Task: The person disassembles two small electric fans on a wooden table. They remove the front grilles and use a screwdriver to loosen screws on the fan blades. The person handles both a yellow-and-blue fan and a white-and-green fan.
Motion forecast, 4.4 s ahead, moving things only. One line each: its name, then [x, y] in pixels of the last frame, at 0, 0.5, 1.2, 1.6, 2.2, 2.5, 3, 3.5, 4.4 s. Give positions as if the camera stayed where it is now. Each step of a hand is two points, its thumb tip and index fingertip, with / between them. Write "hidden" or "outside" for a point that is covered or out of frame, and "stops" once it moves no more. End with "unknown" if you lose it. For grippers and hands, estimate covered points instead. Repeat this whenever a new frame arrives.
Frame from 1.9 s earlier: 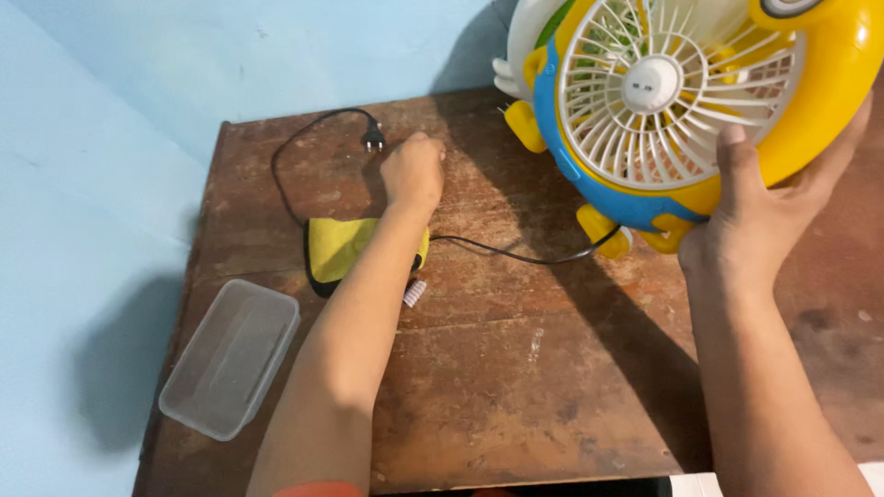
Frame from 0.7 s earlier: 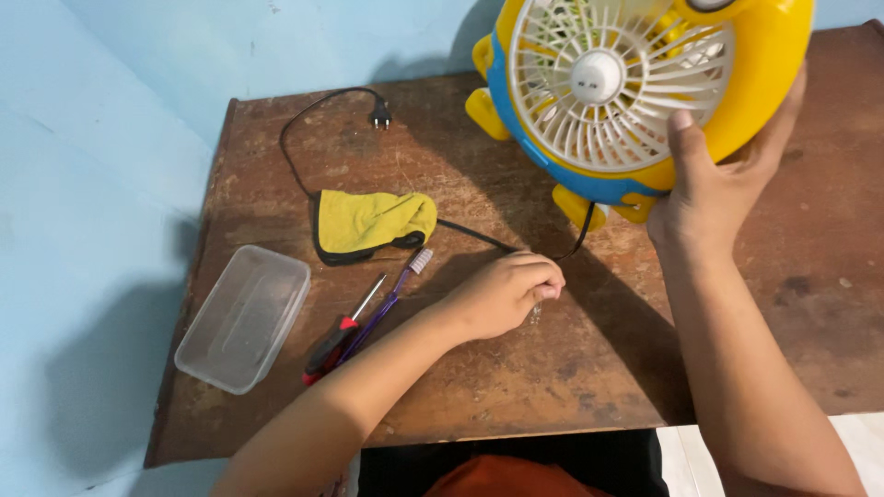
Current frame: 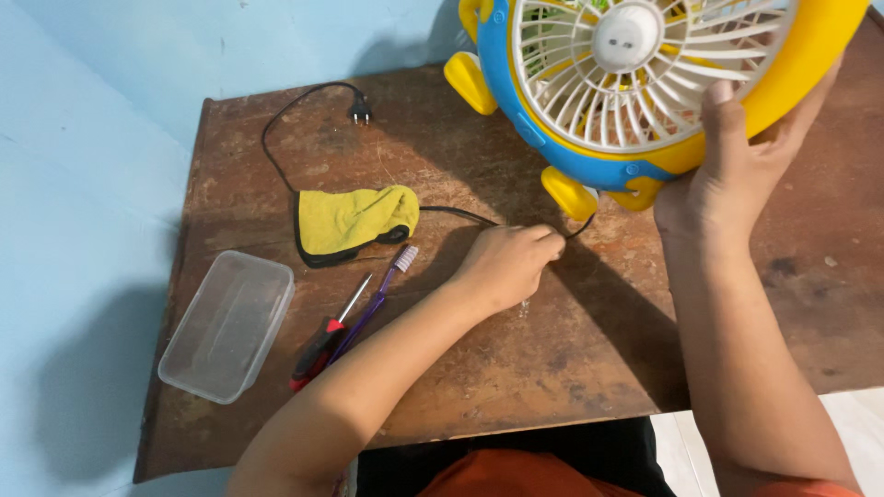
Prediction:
yellow-and-blue electric fan: [649, 58] [658, 101] [534, 183] [568, 214] [577, 220] [576, 210] stops
black power cord with plug: [456, 211] [266, 142] stops
left hand: [541, 258]/[553, 257] [445, 159]/[452, 160] [378, 196]/[397, 207] [435, 270]/[440, 278] [491, 338]/[483, 339] [495, 332]/[488, 339] [497, 276]/[510, 267] [508, 298]/[520, 283] [381, 281]/[384, 261]
right hand: [709, 99]/[814, 43] [721, 157]/[822, 83] [586, 266]/[626, 211] [614, 263]/[681, 180] [701, 228]/[675, 164] [716, 229]/[703, 211] [623, 298]/[607, 281] [600, 328]/[583, 310] [556, 321]/[539, 303]

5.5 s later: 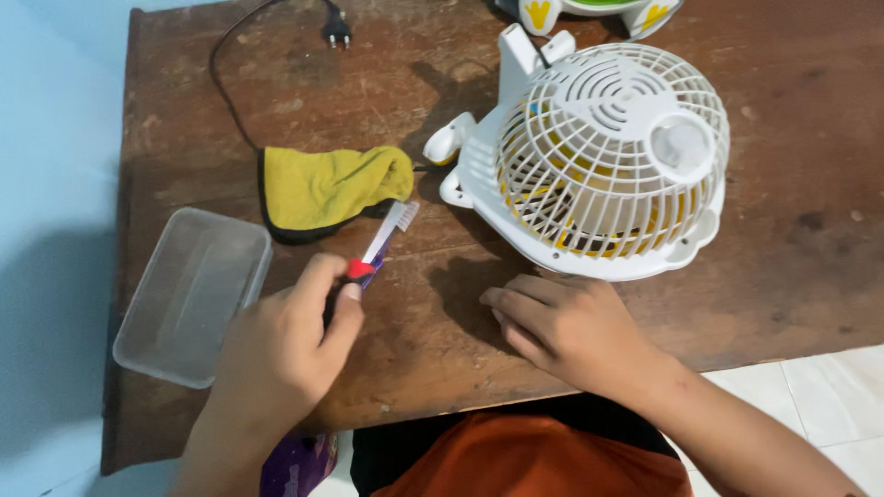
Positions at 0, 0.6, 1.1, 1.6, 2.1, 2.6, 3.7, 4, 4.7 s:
red-and-black screwdriver: [355, 276] [491, 159] [542, 190] [544, 194] [557, 196] [573, 206] [576, 203] [571, 193] [535, 199]
left hand: [353, 296]/[346, 278] [501, 120]/[498, 128] [567, 182]/[543, 166] [573, 197]/[550, 170] [584, 215]/[575, 147] [590, 265]/[617, 151] [605, 227]/[624, 158] [587, 209]/[612, 132] [535, 217]/[527, 169]
right hand: [509, 329]/[494, 298] [635, 281]/[627, 263] [623, 280]/[618, 260] [622, 276]/[613, 256] [615, 277]/[610, 261] [592, 279]/[600, 257] [594, 269]/[610, 249] [597, 269]/[607, 246] [609, 274]/[615, 257]

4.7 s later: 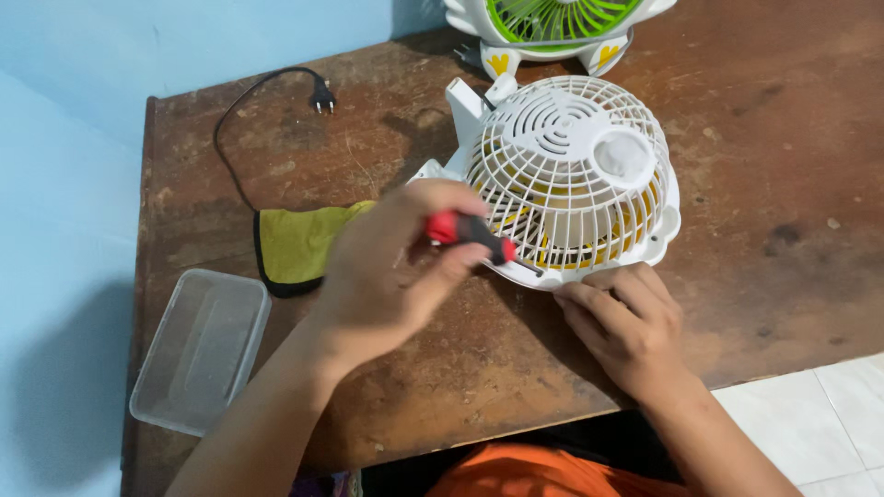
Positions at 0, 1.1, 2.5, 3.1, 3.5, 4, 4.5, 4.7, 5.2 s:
yellow-and-blue electric fan: [561, 179] [561, 179] [561, 179] [548, 193] [520, 192] [507, 188] [531, 236] [528, 227] [514, 210]
red-and-black screwdriver: [483, 242] [303, 338] [287, 370] stops
purple toothbrush: hidden [320, 326] [309, 363] stops
left hand: [480, 259]/[469, 217] [293, 404]/[301, 373] [400, 382]/[395, 348] [558, 303]/[567, 284] [510, 298]/[518, 280] [497, 283]/[494, 279] [519, 325]/[518, 315] [516, 312]/[515, 300] [506, 301]/[504, 291]
right hand: [571, 302]/[570, 286] [381, 352]/[346, 308] [483, 353]/[461, 316] [642, 200]/[641, 139] [628, 219]/[618, 157] [620, 359]/[602, 329] [601, 324]/[578, 307] [581, 351]/[561, 339] [536, 358]/[517, 359]

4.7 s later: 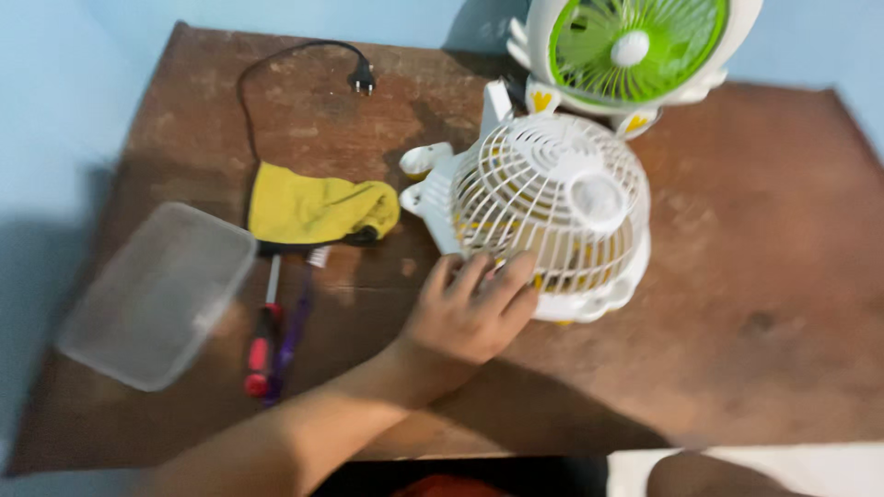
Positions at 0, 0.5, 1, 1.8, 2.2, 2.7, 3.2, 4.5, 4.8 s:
yellow-and-blue electric fan: [541, 215] [534, 194] [526, 191] [493, 159] [485, 86] [469, 48] [477, 47] outside outside
black power cord with plug: [242, 90] [242, 90] [242, 90] [242, 90] [242, 90] [242, 90] [242, 90] [428, 216] [420, 205]
left hand: [516, 301]/[517, 288] [509, 287]/[510, 276] [496, 293]/[506, 270] [440, 254]/[424, 214] [395, 156]/[374, 90] [377, 14]/outside [375, 1]/outside [584, 217]/[574, 220] [619, 176]/[603, 181]
right hand: [587, 341]/[568, 327] [540, 343]/[520, 343] [707, 201]/[680, 206] [571, 198]/[594, 135] [553, 153]/[614, 92] [527, 62]/outside [553, 30]/outside outside outside

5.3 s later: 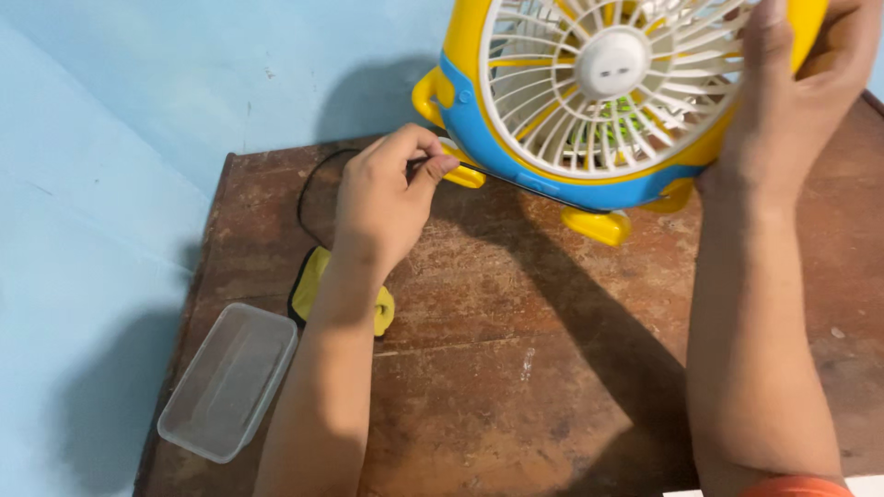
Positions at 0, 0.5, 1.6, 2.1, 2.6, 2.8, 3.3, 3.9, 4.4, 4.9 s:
yellow-and-blue electric fan: [615, 86] [655, 86] [616, 68] [634, 69] [606, 95] [619, 95] [603, 77] [590, 76] [560, 86] [485, 125]
black power cord with plug: [463, 164] [428, 143] [467, 234] [552, 214] [453, 187] [492, 209] [501, 160] [488, 151] [518, 210] [495, 244]
left hand: [455, 159]/[438, 150] [394, 148]/[411, 127] [574, 262]/[570, 243] [552, 233]/[548, 228] [414, 149]/[391, 138] [382, 161]/[383, 139] [459, 183]/[467, 155] [555, 229]/[560, 230] [555, 249]/[556, 219] [487, 247]/[521, 231]
right hand: [766, 18]/[779, 29] [835, 24]/outside [787, 36]/outside [803, 23]/[801, 52] [799, 47]/[784, 18] [846, 36]/[799, 8] [793, 10]/outside [759, 33]/[715, 15] [704, 53]/[696, 78] [567, 103]/[591, 103]

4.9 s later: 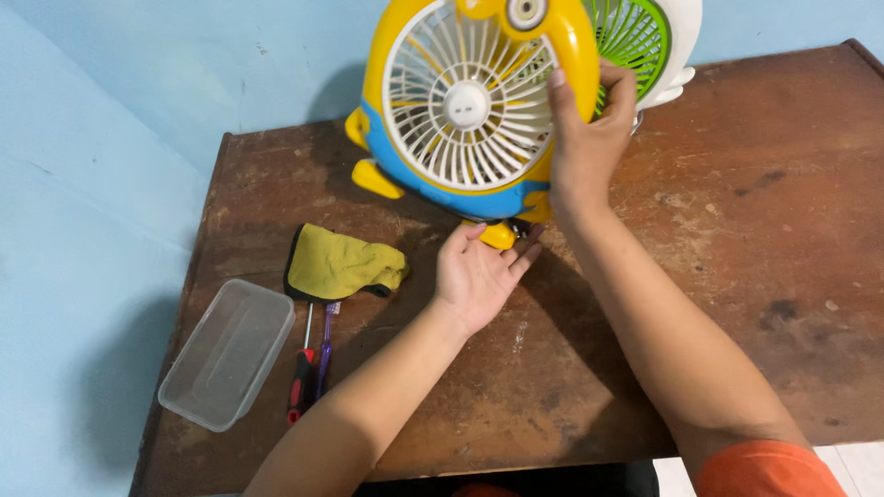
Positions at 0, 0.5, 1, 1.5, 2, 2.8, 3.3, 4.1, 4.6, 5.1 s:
yellow-and-blue electric fan: [477, 99] [454, 129] [425, 153] [431, 158] [433, 154] [410, 144] [381, 105] [374, 77] stops
black power cord with plug: [490, 222] [450, 239] [442, 248] [460, 253] [460, 251] [445, 232] [402, 187] [397, 161] [411, 158] [411, 158]
left hand: [482, 223]/[515, 206] [464, 259]/[482, 254] [359, 154]/[313, 101] [369, 152]/[336, 115] [345, 146]/[336, 109] [331, 134]/[303, 101] [302, 81]/[276, 53] [311, 71]/[278, 35] [381, 118]/[382, 105] [523, 145]/[525, 137]
right hand: [558, 74]/[582, 74] [520, 107]/[548, 99] [484, 136]/[514, 106] [556, 169]/[546, 149] [528, 227]/[529, 206] [500, 214]/[508, 195] [465, 170]/[462, 157] [473, 149]/[469, 137] [543, 428]/[556, 433] outside

